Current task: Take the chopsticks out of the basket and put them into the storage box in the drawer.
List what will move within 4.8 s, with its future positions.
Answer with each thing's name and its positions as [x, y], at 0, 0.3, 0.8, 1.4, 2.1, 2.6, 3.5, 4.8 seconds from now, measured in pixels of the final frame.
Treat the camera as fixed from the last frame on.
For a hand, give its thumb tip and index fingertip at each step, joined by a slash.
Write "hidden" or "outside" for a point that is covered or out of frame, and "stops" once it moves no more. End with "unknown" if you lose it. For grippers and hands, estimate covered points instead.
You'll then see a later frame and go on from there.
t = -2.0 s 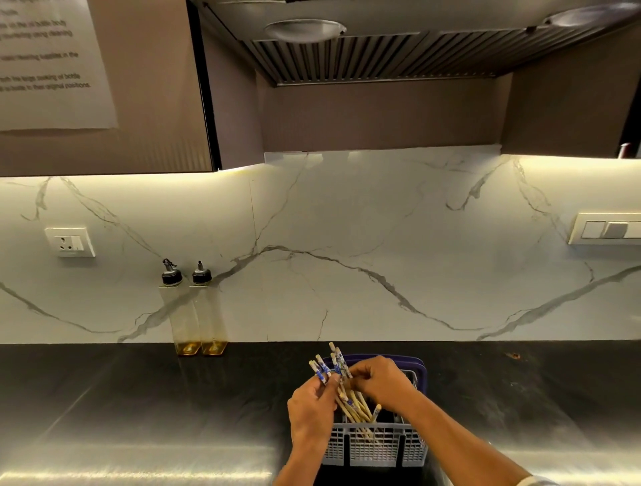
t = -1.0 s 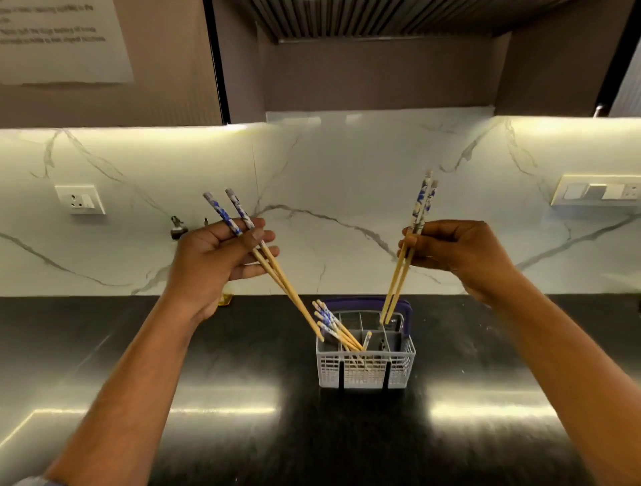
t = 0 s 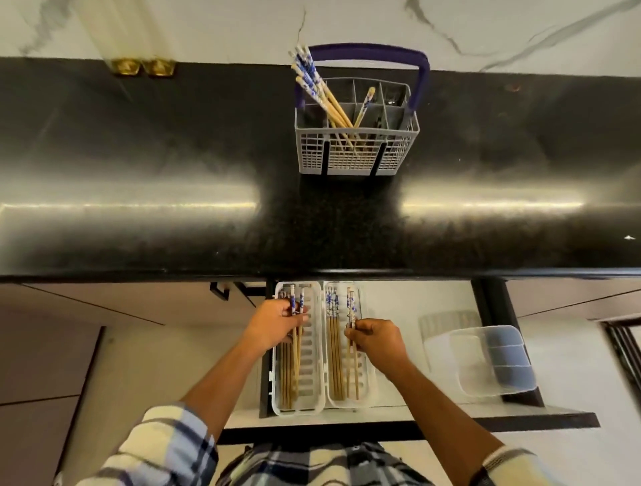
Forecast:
pair of wooden chopsticks with blue-patterned tops: [297, 331] [299, 333] [300, 342] [298, 353] [301, 351] [299, 353] [296, 351] hidden
left hand: [306, 320]/[307, 312] [307, 322]/[309, 314] [307, 328]/[301, 319] [293, 321]/[289, 317] [294, 326]/[289, 315] [298, 339]/[297, 329] [300, 356]/[303, 335] [326, 58]/[322, 64]
right hand: [346, 333]/[345, 336] [345, 329]/[343, 332] [345, 324]/[347, 327] [352, 322]/[349, 323] [347, 324]/[347, 323] [346, 326]/[346, 324] [344, 337]/[343, 336] [335, 79]/[334, 92]

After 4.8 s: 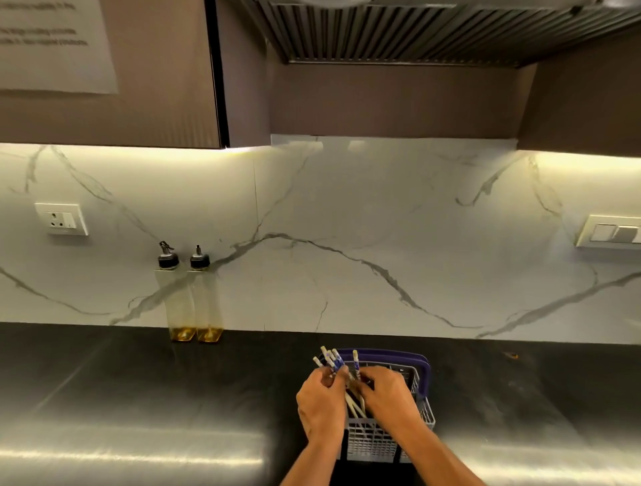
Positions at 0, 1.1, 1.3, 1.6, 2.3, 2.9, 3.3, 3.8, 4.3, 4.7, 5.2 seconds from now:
pair of wooden chopsticks with blue-patterned tops: [346, 386] [309, 330] [280, 301] [287, 411] outside outside outside outside outside outside outside
pair of wooden chopsticks with blue-patterned tops: [359, 386] [372, 329] [391, 321] [416, 414] outside outside outside outside outside outside outside
left hand: [343, 365]/[341, 369] [297, 297]/[301, 299] [263, 273]/[269, 270] [277, 358]/[280, 351] outside outside outside outside outside outside outside
right hand: [352, 379]/[351, 390] [368, 315]/[368, 317] [390, 310]/[388, 308] [411, 382]/[411, 387] outside outside outside outside outside outside outside

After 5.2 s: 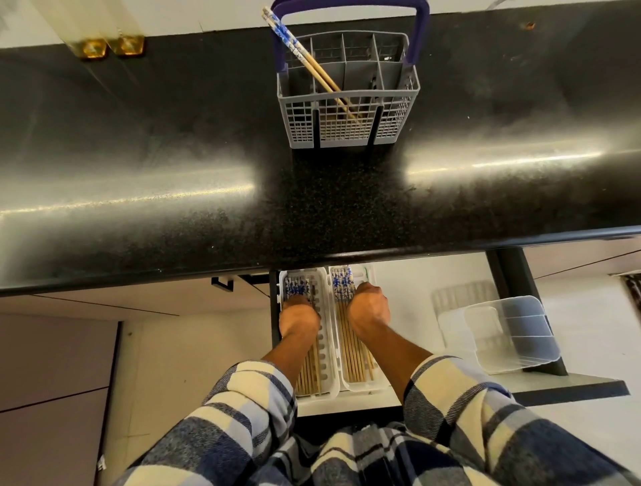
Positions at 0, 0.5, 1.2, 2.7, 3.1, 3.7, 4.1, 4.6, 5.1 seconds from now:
left hand: [306, 315]/[299, 309] [313, 314]/[306, 309] [310, 321]/[306, 316] [309, 326]/[309, 317] [312, 327]/[311, 320] [309, 325]/[309, 318] [307, 324]/[309, 319] [309, 328]/[309, 321] [311, 328]/[311, 325]
right hand: [361, 302]/[360, 298] [362, 305]/[362, 300] [363, 306]/[363, 303] [360, 320]/[366, 316] [353, 319]/[359, 313] [360, 319]/[362, 314] [362, 320]/[365, 315] [363, 313]/[367, 305] [359, 316]/[362, 312]

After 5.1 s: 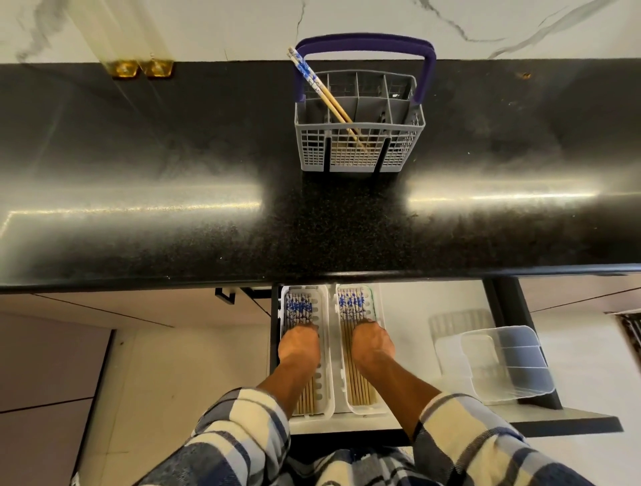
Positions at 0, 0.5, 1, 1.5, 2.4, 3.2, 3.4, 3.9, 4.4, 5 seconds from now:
single wooden chopstick with blue-patterned top: [327, 101] [327, 101] [325, 100] [324, 98] [288, 154] [312, 340] [313, 342] [315, 351] stops
single wooden chopstick with blue-patterned top: [332, 98] [332, 98] [331, 98] [330, 97] [421, 141] [382, 340] [382, 343] [376, 345] stops
left hand: [309, 345]/[309, 342] [317, 167]/[308, 144] [316, 45]/[277, 8] [321, 89]/[327, 96] [277, 128]/[280, 109] [312, 322]/[309, 315] [315, 325]/[310, 320] [317, 326]/[313, 315] [313, 330]/[314, 324] [316, 330]/[314, 323]
right hand: [357, 335]/[361, 332] [352, 174]/[360, 158] [329, 82]/[336, 64] [337, 108]/[332, 113] [414, 154]/[410, 144] [383, 333]/[378, 338] [381, 335]/[377, 341] [375, 333]/[377, 334] [366, 329]/[369, 331] [361, 340]/[364, 331]

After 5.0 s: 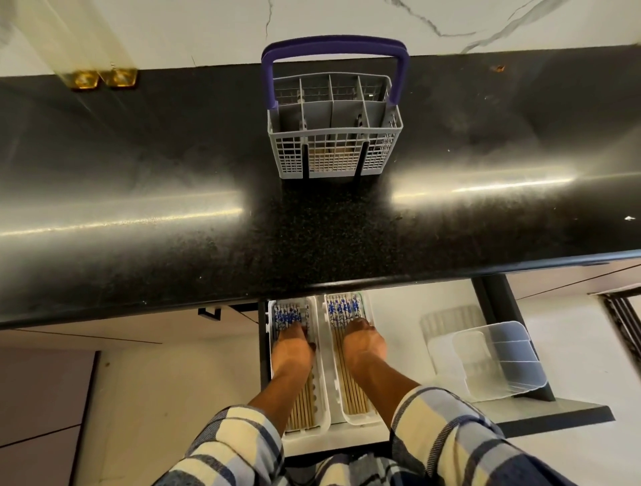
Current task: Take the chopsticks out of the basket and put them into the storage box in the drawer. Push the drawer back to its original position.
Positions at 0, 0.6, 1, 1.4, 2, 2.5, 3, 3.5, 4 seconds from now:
kitchen drawer with black handle: [403, 368] [403, 368] [403, 368] [403, 368] [403, 368] [403, 368] [426, 369] [406, 321] [378, 274]
left hand: [307, 342]/[304, 334] [304, 341]/[304, 340] [305, 345]/[304, 341] [304, 355]/[303, 348] [314, 346]/[303, 317] [303, 429]/[277, 377] [304, 403]/[276, 356] [309, 347]/[277, 300] [313, 328]/[279, 268]
right hand: [354, 349]/[356, 339] [357, 353]/[360, 344] [356, 351]/[360, 345] [354, 350]/[357, 347] [351, 343]/[354, 324] [416, 412]/[432, 364] [415, 392]/[427, 345] [398, 331]/[412, 287] [378, 317]/[402, 261]

